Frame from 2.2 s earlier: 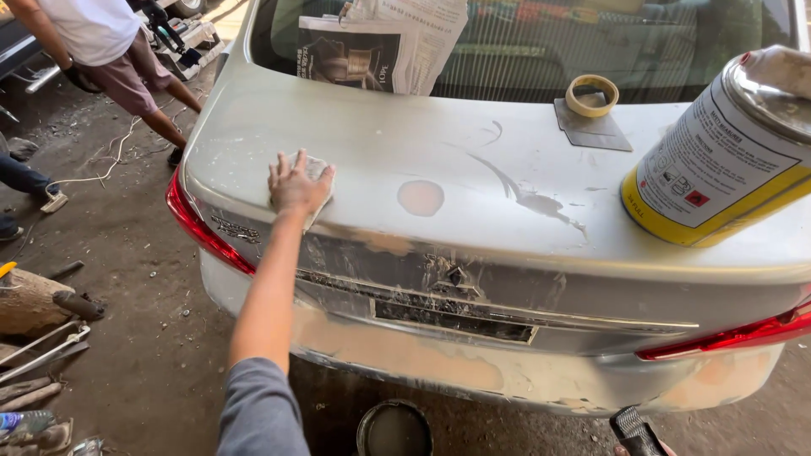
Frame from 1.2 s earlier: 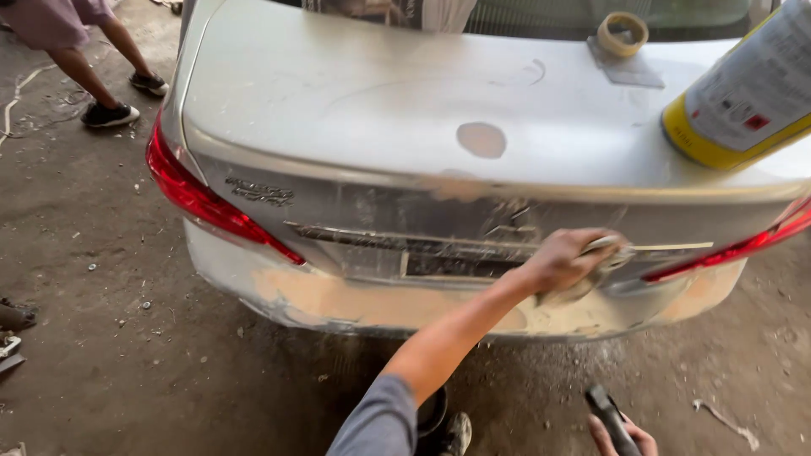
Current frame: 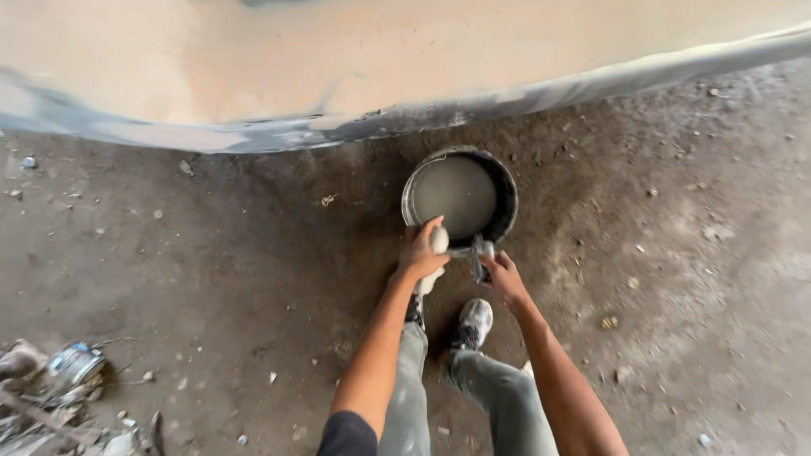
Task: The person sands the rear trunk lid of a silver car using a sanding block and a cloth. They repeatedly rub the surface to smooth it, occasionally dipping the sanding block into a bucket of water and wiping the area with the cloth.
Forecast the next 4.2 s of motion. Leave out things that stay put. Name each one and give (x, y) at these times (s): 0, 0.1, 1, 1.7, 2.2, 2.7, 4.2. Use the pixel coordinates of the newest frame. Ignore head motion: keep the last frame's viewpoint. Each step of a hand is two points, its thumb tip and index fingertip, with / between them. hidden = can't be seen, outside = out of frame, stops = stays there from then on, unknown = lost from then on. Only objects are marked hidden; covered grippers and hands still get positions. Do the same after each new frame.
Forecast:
grey-beige cloth: (436, 251) (443, 240) (442, 205) (575, 245) (637, 267) (694, 275) outside
black sanding block with sandpaper: (482, 258) (473, 244) (503, 220) (633, 240) (725, 251) (787, 247) outside
left hand: (444, 259)/(436, 219) (453, 242)/(444, 201) (459, 197)/(429, 203) (607, 276)/(587, 228) (685, 220)/(673, 230) (771, 207)/(730, 233) unknown
right hand: (483, 255)/(481, 257) (468, 239)/(477, 245) (521, 212)/(498, 199) (640, 230)/(650, 211) (771, 261)/(790, 223) outside outside

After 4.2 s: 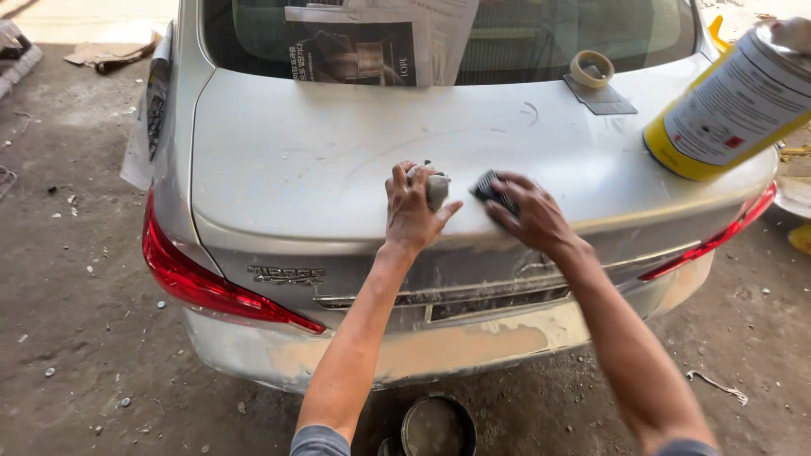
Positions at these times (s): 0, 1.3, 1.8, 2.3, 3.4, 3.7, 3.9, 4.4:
grey-beige cloth: (431, 187) (409, 165) (419, 167) (429, 168) (430, 169) (429, 163) (431, 170) (433, 171)
black sanding block with sandpaper: (495, 191) (526, 190) (491, 187) (502, 160) (520, 200) (503, 202) (482, 173) (521, 187)
left hand: (462, 203)/(434, 174) (426, 185)/(406, 152) (434, 185)/(413, 152) (442, 190)/(420, 155) (434, 188)/(418, 157) (435, 189)/(416, 155) (433, 189)/(416, 156) (429, 186)/(415, 157)
right hand: (498, 207)/(500, 182) (535, 201)/(512, 185) (506, 198)/(495, 176) (507, 178)/(501, 162) (532, 203)/(514, 187) (515, 214)/(500, 194) (497, 195)/(485, 176) (526, 199)/(514, 180)

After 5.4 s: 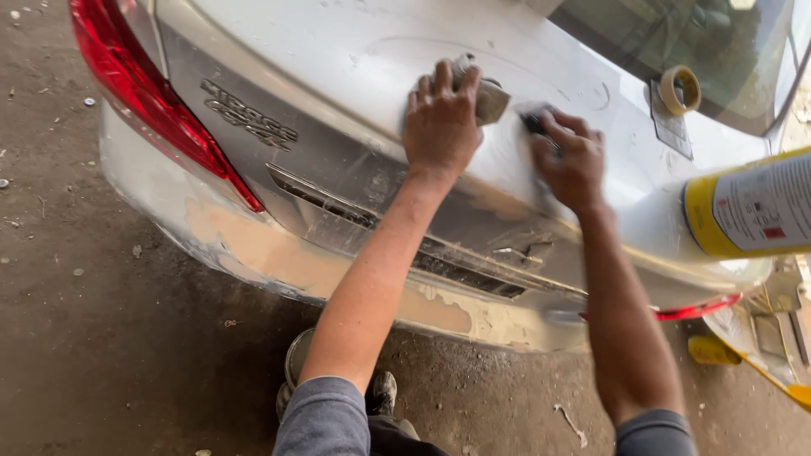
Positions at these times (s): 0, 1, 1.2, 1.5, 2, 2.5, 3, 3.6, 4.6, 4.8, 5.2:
grey-beige cloth: (480, 95) (470, 98) (471, 97) (471, 93) (475, 88) (472, 85) (466, 82) (462, 83) stops
black sanding block with sandpaper: (540, 125) (550, 141) (547, 168) (507, 150) (523, 137) (540, 123) (501, 150) (533, 132) (553, 149) (519, 171) (553, 160)
left hand: (466, 119)/(469, 73) (469, 124)/(462, 67) (467, 126)/(462, 72) (473, 129)/(463, 71) (476, 124)/(466, 66) (479, 114)/(459, 67) (478, 116)/(458, 63) (473, 112)/(452, 66) stops
right hand: (535, 150)/(539, 127) (539, 160)/(548, 140) (546, 183)/(549, 161) (516, 163)/(510, 136) unknown

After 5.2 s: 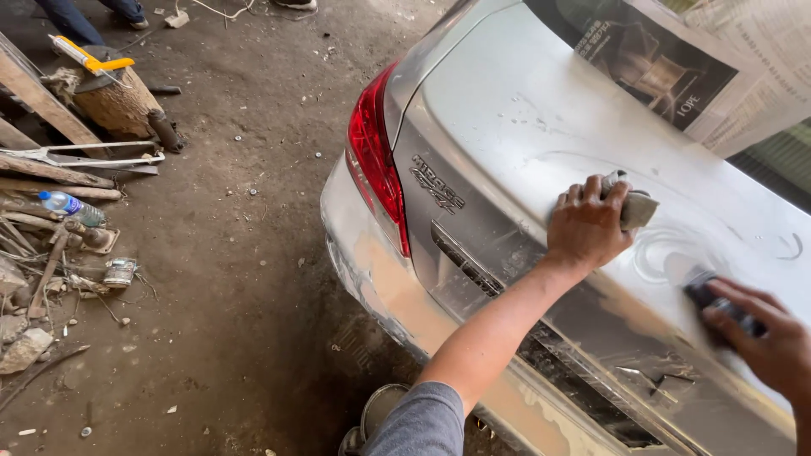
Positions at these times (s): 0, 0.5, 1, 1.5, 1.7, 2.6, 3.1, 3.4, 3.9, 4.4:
black sanding block with sandpaper: (718, 300) (667, 273) (727, 304) (697, 269) (707, 308) (670, 285) (722, 296) (689, 307) (718, 278) (674, 290)
right hand: (708, 317)/(710, 288) (671, 292)/(676, 263) (709, 317)/(712, 289) (693, 285)/(703, 261) (695, 317)/(699, 288) (673, 300)/(682, 272) (709, 304)/(714, 278) (694, 319)/(695, 290) (708, 290)/(714, 267) (679, 300)/(689, 280)

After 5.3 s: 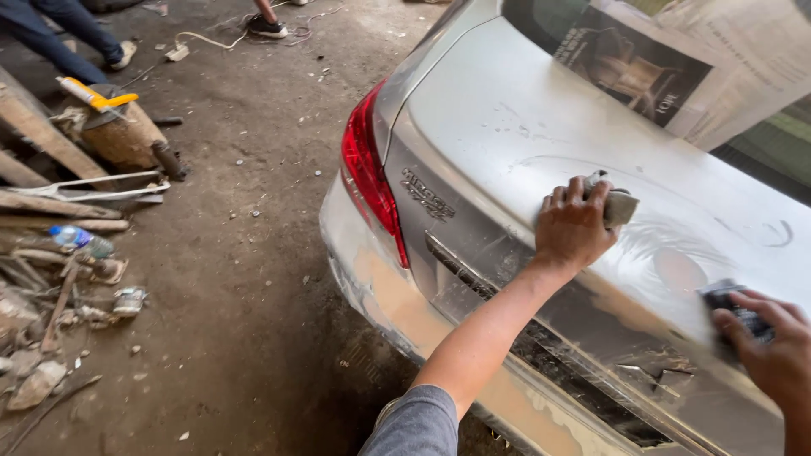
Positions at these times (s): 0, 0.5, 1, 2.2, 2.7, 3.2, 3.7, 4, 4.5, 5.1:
grey-beige cloth: (612, 203) (607, 202) (608, 202) outside (641, 193) (630, 217) (610, 218) (619, 217) (603, 207) (599, 214)
black sanding block with sandpaper: (732, 309) (715, 287) (650, 284) (684, 281) (746, 315) (747, 342) (700, 295) (678, 275) (691, 294) (644, 263)
left hand: (616, 225)/(607, 186) (611, 224)/(602, 186) (611, 224)/(604, 181) (717, 228)/(724, 211) (613, 189)/(591, 180) (604, 216)/(568, 184) (602, 211)/(570, 182) (604, 212)/(578, 181) (610, 218)/(585, 184) (602, 219)/(578, 187)
right hand: (708, 312)/(725, 297) (702, 293)/(720, 282) (668, 289)/(678, 274) (669, 287)/(675, 262) (731, 325)/(724, 297) (733, 350)/(724, 317) (700, 304)/(692, 274) (681, 292)/(677, 267) (694, 302)/(693, 274) (657, 280)/(659, 257)

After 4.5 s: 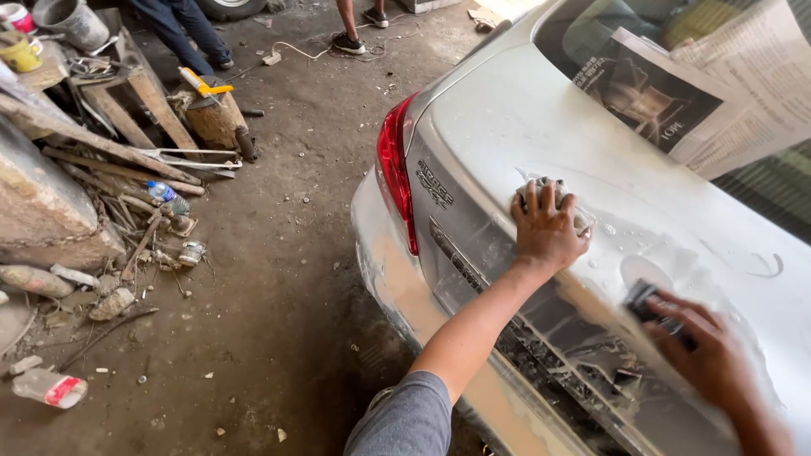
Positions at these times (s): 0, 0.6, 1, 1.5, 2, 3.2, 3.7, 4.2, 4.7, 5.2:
grey-beige cloth: (554, 205) (548, 210) (551, 209) (549, 199) (535, 214) stops
black sanding block with sandpaper: (655, 310) (613, 275) (611, 289) (646, 258) (681, 292) (687, 299) (688, 315) (657, 275) (645, 297) (635, 267)
left hand: (588, 231)/(569, 199) (579, 230)/(562, 201) (572, 233)/(555, 206) (597, 224)/(569, 191) (618, 292)/(612, 253) (648, 322)/(636, 271) (659, 295)/(644, 247) (602, 272)/(607, 246) (604, 271)/(598, 246) (614, 274)/(611, 234)
right hand: (657, 318)/(660, 293) (622, 292)/(627, 271) (617, 302)/(620, 280) (630, 277)/(636, 257) (671, 301)/(684, 283) (672, 300)/(712, 289) (678, 318)/(711, 305) (646, 297)/(650, 275) (637, 306)/(634, 278) (629, 283)/(633, 260)

